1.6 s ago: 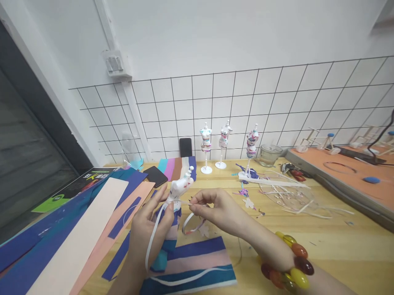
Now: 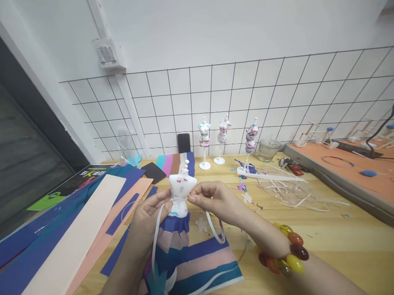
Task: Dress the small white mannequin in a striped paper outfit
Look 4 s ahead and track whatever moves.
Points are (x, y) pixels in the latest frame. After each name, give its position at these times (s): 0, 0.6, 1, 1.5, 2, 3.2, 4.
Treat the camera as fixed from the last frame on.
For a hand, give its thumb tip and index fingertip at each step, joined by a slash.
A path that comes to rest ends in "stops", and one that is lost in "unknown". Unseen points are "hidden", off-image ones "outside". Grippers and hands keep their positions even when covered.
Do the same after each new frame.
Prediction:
small white mannequin with striped paper skirt: (177, 225) (177, 230) (181, 239) (182, 237) (182, 222) (183, 218) (185, 224)
thin roll of double-sided tape: (215, 226) (217, 226) (226, 236) (223, 234) (218, 229) (215, 229) (212, 226)
long white tape backing strip: (153, 261) (146, 258) (143, 262) (160, 262) (158, 260) (152, 256) (147, 255)
left hand: (176, 199)/(175, 188) (177, 203)/(183, 198) (179, 205)/(182, 189) (181, 205)/(184, 188) (168, 198)/(173, 203) (181, 207)/(179, 196) (183, 210)/(183, 199)
right hand: (188, 197)/(193, 206) (187, 202)/(186, 198) (194, 217)/(193, 223) (189, 211)/(183, 216) (189, 199)/(186, 205) (192, 200)/(183, 199) (189, 203)/(194, 198)

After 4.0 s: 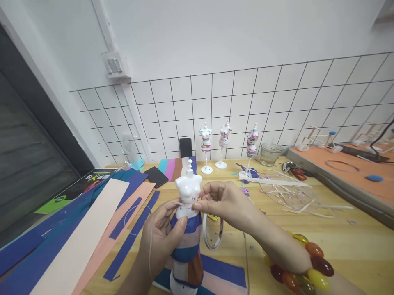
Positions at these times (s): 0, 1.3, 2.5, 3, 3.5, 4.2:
small white mannequin with striped paper skirt: (187, 228) (206, 194) (183, 187) stops
thin roll of double-sided tape: (213, 230) (224, 202) (211, 208) (199, 202) (196, 200) (194, 203)
long white tape backing strip: (150, 258) (217, 209) (199, 243) stops
left hand: (185, 214)/(185, 203) (198, 193)/(196, 190) (187, 184)/(197, 168) (184, 185)/(196, 169) (181, 186)/(193, 170) (182, 189)/(196, 175)
right hand: (191, 207)/(195, 202) (210, 174)/(209, 184) (200, 188)/(201, 191) (197, 191)/(203, 201) (197, 195)/(202, 203) (194, 192)/(198, 201)

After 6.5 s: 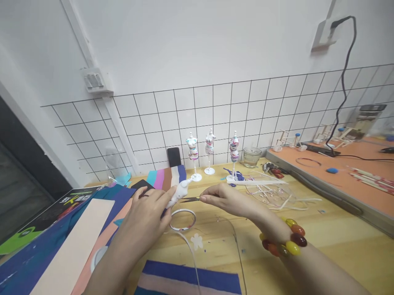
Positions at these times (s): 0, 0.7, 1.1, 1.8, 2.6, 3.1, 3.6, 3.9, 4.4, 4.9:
small white mannequin with striped paper skirt: (167, 204) (172, 205) (174, 207) (167, 198) (160, 200) (144, 194) (145, 196) (156, 205) (158, 202) (168, 210)
thin roll of double-sided tape: (183, 220) (183, 221) (185, 222) (186, 222) (201, 197) stops
long white tape backing strip: (194, 258) (194, 258) (194, 258) (194, 258) (194, 258) (200, 230) (207, 244) (229, 192) (218, 197) (218, 197)
blue, pink and teal striped paper sheet: (188, 281) (188, 281) (188, 281) (188, 281) (188, 281) (188, 281) (188, 281) (188, 281) (174, 282) (208, 290)
yellow and black utility knife: hidden (201, 200) (204, 201) (203, 198) (216, 195) (204, 203) stops
left hand: (166, 205)/(179, 190) (169, 206)/(181, 193) (171, 207)/(185, 195) (165, 201)/(177, 186) (159, 186)/(146, 165) (150, 186)/(137, 162) (151, 187)/(139, 163) (162, 189)/(152, 164) (164, 190)/(166, 176) (172, 195)/(173, 179)

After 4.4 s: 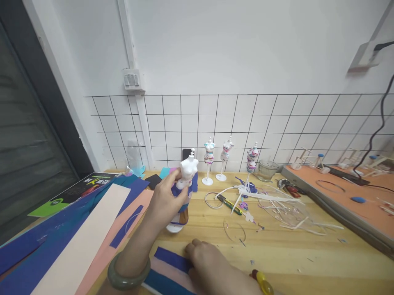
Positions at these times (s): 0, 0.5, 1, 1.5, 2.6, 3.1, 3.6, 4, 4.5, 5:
small white mannequin with striped paper skirt: (182, 195) (188, 205) (195, 205) (199, 207) (200, 212) (200, 209) (202, 203) (202, 203) (203, 208) (202, 209)
blue, pink and teal striped paper sheet: (180, 275) (213, 289) (219, 267) (223, 242) (240, 268) (225, 242) (225, 245) (226, 250) (227, 250) (227, 253)
left hand: (187, 186)/(189, 173) (192, 192)/(193, 178) (200, 194)/(199, 180) (203, 199)/(202, 182) (198, 206)/(203, 195) (193, 205)/(198, 186) (211, 230)/(205, 223) (211, 219)/(205, 234) (200, 189)/(190, 188) (203, 191)/(197, 174)
right hand: (199, 266)/(188, 264) outside (214, 248)/(218, 250) (214, 222)/(216, 225) (232, 260)/(225, 258) (222, 222)/(224, 230) (219, 218)/(223, 230) (213, 227)/(211, 227) (214, 221)/(220, 234) (213, 226)/(217, 237)

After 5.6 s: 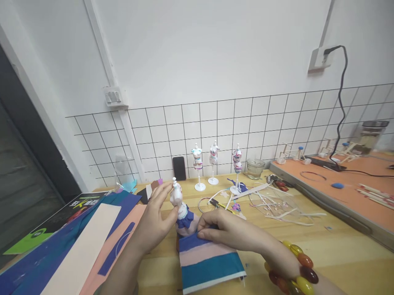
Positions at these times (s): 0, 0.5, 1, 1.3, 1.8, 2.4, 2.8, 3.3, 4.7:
blue, pink and teal striped paper sheet: (209, 260) (208, 261) (208, 255) (210, 253) (210, 249) (210, 245) (212, 245) (220, 247) (217, 246)
left hand: (178, 203)/(178, 185) (179, 198)/(185, 191) (180, 198)/(183, 186) (180, 199)/(184, 188) (184, 207)/(186, 191) (190, 219)/(189, 193) (193, 220)/(191, 195) (193, 217)/(193, 196) (187, 214)/(192, 194)
right hand: (199, 235)/(200, 239) (196, 241)/(199, 240) (196, 229)/(198, 233) (194, 229)/(197, 234) (194, 222)/(198, 226) (199, 217)/(195, 226) (199, 217)/(200, 227) stops

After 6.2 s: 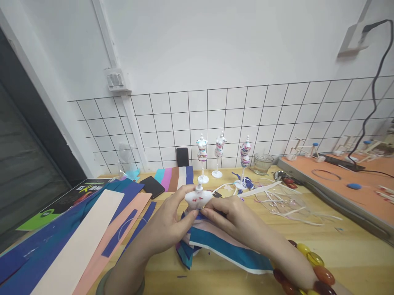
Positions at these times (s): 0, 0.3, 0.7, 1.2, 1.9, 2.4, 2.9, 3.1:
blue, pink and teal striped paper sheet: (227, 243) (225, 243) (221, 239) (223, 238) stops
left hand: (195, 210)/(198, 188) (195, 207)/(199, 187) (194, 207)/(193, 173) (198, 204)/(196, 174) (200, 205)/(201, 178) (199, 204)/(200, 180) (200, 209)/(203, 180) (200, 207)/(204, 181)
right hand: (204, 210)/(209, 223) (204, 210)/(210, 223) (205, 211)/(205, 215) (207, 206)/(207, 213) (209, 212)/(205, 217) (210, 212)/(205, 217) (209, 210)/(207, 215) (208, 207)/(209, 215)

